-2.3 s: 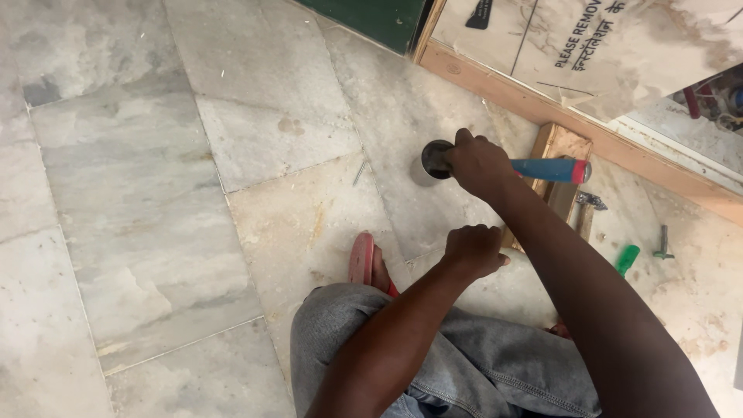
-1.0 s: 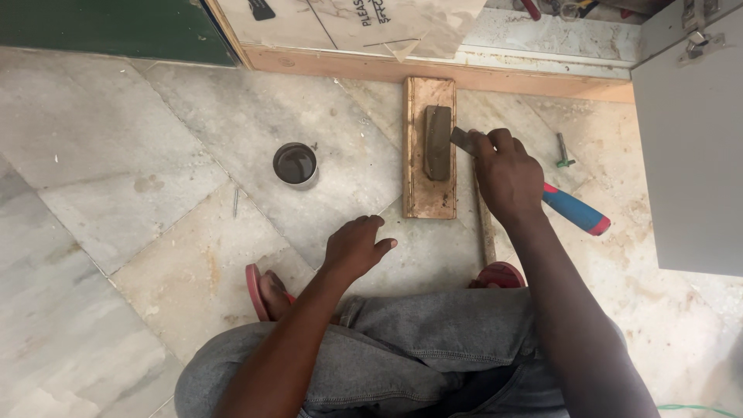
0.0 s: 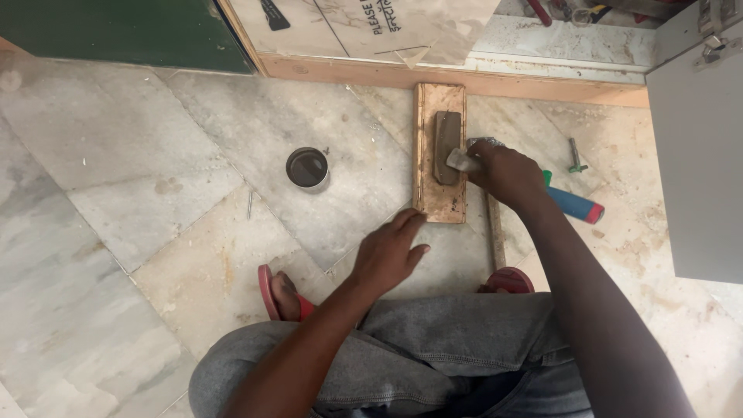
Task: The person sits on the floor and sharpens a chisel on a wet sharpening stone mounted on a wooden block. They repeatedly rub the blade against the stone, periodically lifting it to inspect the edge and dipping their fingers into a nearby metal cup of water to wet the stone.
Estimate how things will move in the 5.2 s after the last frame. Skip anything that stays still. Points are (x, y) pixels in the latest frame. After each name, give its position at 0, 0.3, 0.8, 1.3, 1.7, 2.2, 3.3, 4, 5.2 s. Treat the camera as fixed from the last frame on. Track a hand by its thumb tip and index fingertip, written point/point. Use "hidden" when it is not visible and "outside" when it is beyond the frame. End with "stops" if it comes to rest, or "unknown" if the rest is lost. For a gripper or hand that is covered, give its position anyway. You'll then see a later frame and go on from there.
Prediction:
chisel with blue and red handle: (543, 195) (542, 166) (544, 160) (544, 152) (548, 162) (549, 169) (547, 151) (540, 189) (525, 199)
left hand: (427, 248)/(423, 214) (465, 219)/(457, 167) (470, 202)/(460, 148) (464, 198)/(457, 145) (463, 226)/(460, 173) (463, 224)/(459, 169) (469, 188)/(465, 138) (456, 222)/(459, 168) (455, 221)/(452, 176)
right hand: (467, 176)/(474, 154) (465, 167)/(463, 153) (465, 159)/(465, 148) (464, 156)/(467, 145) (469, 174)/(470, 168) (469, 175)/(470, 166) (468, 144)/(477, 137) (471, 179)/(464, 169) (457, 183)/(465, 175)

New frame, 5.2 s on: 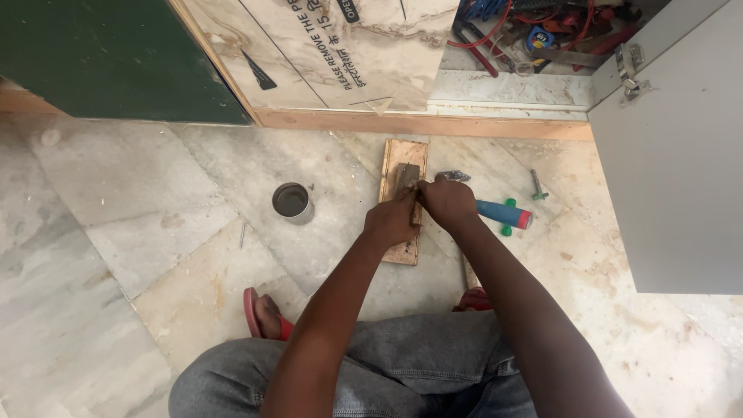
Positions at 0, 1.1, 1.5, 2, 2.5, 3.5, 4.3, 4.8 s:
chisel with blue and red handle: (478, 208) (553, 148) (548, 137) (538, 142) (530, 144) (524, 177) (496, 205) (493, 207)
hammer with wooden handle: (462, 242) (492, 157) (413, 104) (404, 105) (400, 110) (381, 125) stops
wooden block with sharpening stone: (403, 201) (403, 201) (403, 201) (403, 201) (403, 201) (408, 185) stops
left hand: (419, 231)/(414, 192) (477, 147)/(478, 144) (394, 110)/(397, 97) (384, 109)/(385, 103) (377, 113)/(378, 109) (402, 253)/(389, 189) (406, 239)/(397, 199) (431, 249)/(419, 205)
right hand: (418, 196)/(426, 190) (523, 120)/(538, 104) (515, 117)/(528, 102) (502, 120)/(515, 102) (491, 122)/(504, 105) (475, 153)/(485, 134) (430, 201)/(429, 184) (427, 209)/(424, 197)

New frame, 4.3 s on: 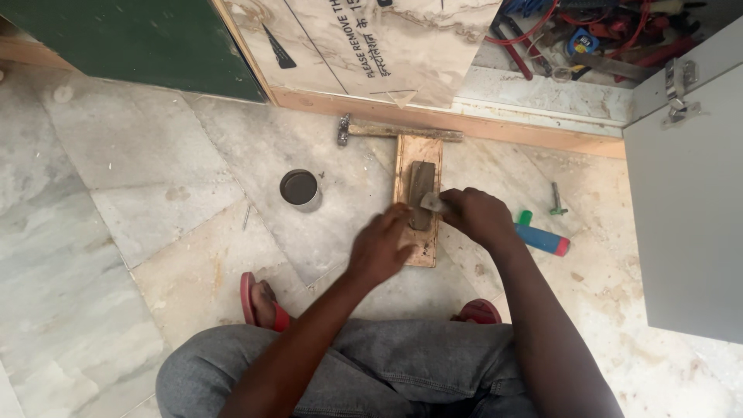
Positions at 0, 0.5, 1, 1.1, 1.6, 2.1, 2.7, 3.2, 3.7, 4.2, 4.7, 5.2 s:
chisel with blue and red handle: (511, 230) (508, 231) (507, 240) (505, 228) (508, 226) (502, 219) (505, 215) (509, 205) (507, 208) (504, 205) (504, 204) (503, 211)
left hand: (412, 252)/(408, 210) (437, 266)/(431, 219) (435, 267)/(431, 216) (435, 251)/(430, 201) (436, 255)/(433, 200) (436, 244)/(430, 193) (441, 239)/(436, 195) (442, 232)/(437, 187) (442, 233)/(437, 187) (440, 231)/(436, 184) stops
right hand: (443, 216)/(444, 199) (438, 224)/(436, 210) (437, 227)/(436, 215) (437, 217)/(437, 205) (439, 215)/(441, 205) (437, 208)/(437, 197) (439, 199)/(442, 190) (442, 196)/(443, 187) (441, 197)/(441, 186) (440, 193)/(441, 183) stops

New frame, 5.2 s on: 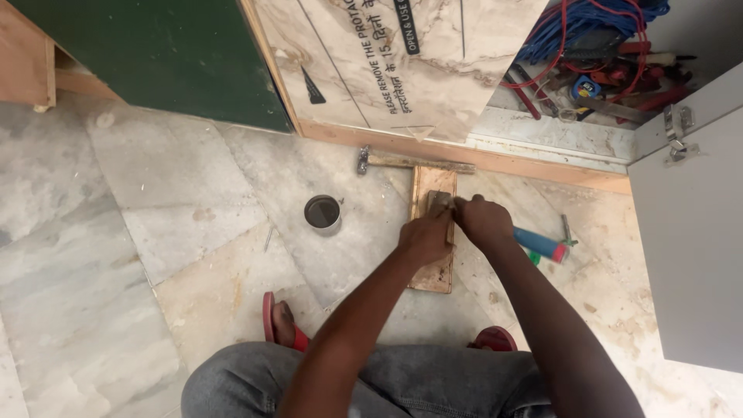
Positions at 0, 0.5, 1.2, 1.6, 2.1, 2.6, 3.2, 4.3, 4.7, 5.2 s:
chisel with blue and red handle: (514, 235) (468, 279) (434, 279) (466, 248) (469, 222) (465, 223) (467, 211) (473, 229) (471, 214) (473, 216)
wooden block with sharpening stone: (432, 228) (427, 230) (378, 226) (377, 214) stops
left hand: (451, 249)/(449, 209) (435, 265)/(406, 232) (382, 295)/(366, 234) (388, 276)/(385, 237) (410, 262)/(399, 215) (406, 258)/(403, 214) (409, 243)/(404, 196) (406, 265)/(408, 223) (414, 245)/(410, 203) (415, 246)/(414, 202)
right hand: (455, 214)/(458, 207) (443, 229)/(445, 238) (406, 228)/(410, 225) (404, 238)/(407, 221) (405, 221)/(414, 216) (404, 218)/(407, 210) (404, 202)/(404, 193) (408, 225)/(410, 217) (408, 205)/(412, 198) (413, 209)/(413, 202)

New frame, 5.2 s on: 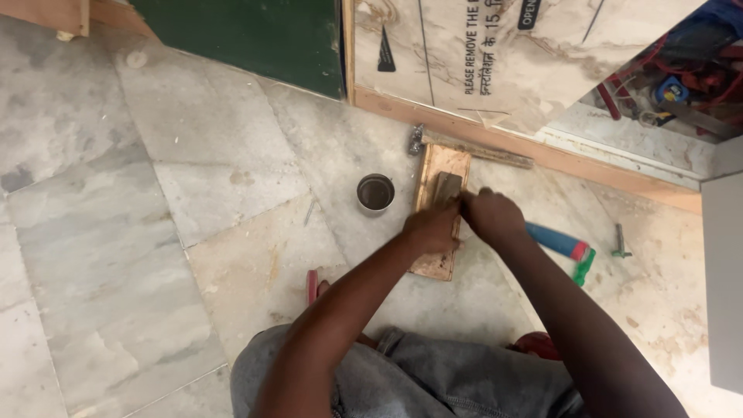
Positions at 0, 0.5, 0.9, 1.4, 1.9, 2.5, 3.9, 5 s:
chisel with blue and red handle: (527, 230) (524, 232) (521, 235) (521, 235) (521, 234) (465, 203) (533, 264) (526, 278)
left hand: (458, 251)/(461, 205) (456, 255)/(457, 210) (456, 253)/(459, 204) (456, 250)/(458, 204) (454, 250)/(457, 207) (367, 151)/(336, 119) (424, 203)/(407, 165) (450, 240)/(441, 204)
right hand: (463, 213)/(462, 205) (459, 216)/(461, 208) (461, 215)/(462, 205) (461, 213)/(462, 207) (464, 210)/(464, 204) (394, 202)/(391, 178) (484, 240)/(492, 212) (478, 248)/(488, 224)

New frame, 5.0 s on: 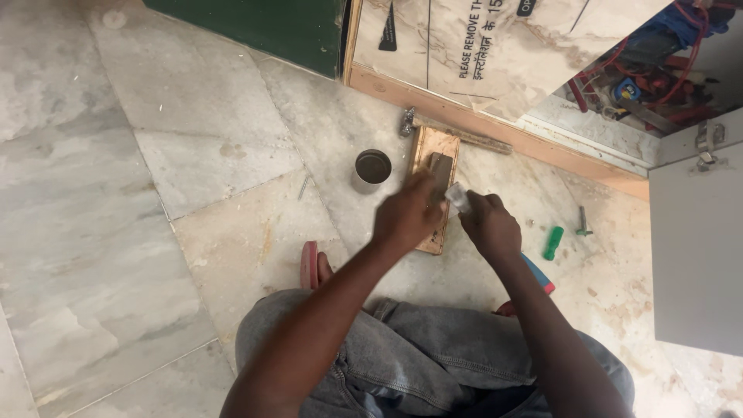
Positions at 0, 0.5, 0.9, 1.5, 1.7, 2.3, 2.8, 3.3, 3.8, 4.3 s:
chisel with blue and red handle: (505, 242) (515, 227) (509, 201) (511, 206) (513, 239) (513, 247) (514, 247) (514, 251) (511, 249) (511, 242)
left hand: (441, 205)/(432, 173) (444, 252)/(442, 207) (442, 225)/(440, 180) (442, 229)/(444, 186) (438, 261)/(445, 212) (438, 272)/(442, 223) (441, 268)/(445, 218) (439, 269)/(446, 220) (435, 263)/(443, 216) (432, 255)/(440, 211)
right hand: (462, 217)/(470, 195) (450, 211)/(448, 201) (445, 186)/(445, 177) (450, 190)/(449, 184) (449, 223)/(447, 212) (452, 231)/(450, 220) (453, 228)/(453, 219) (454, 230)/(453, 220) (452, 225)/(453, 215) (449, 220)/(447, 208)

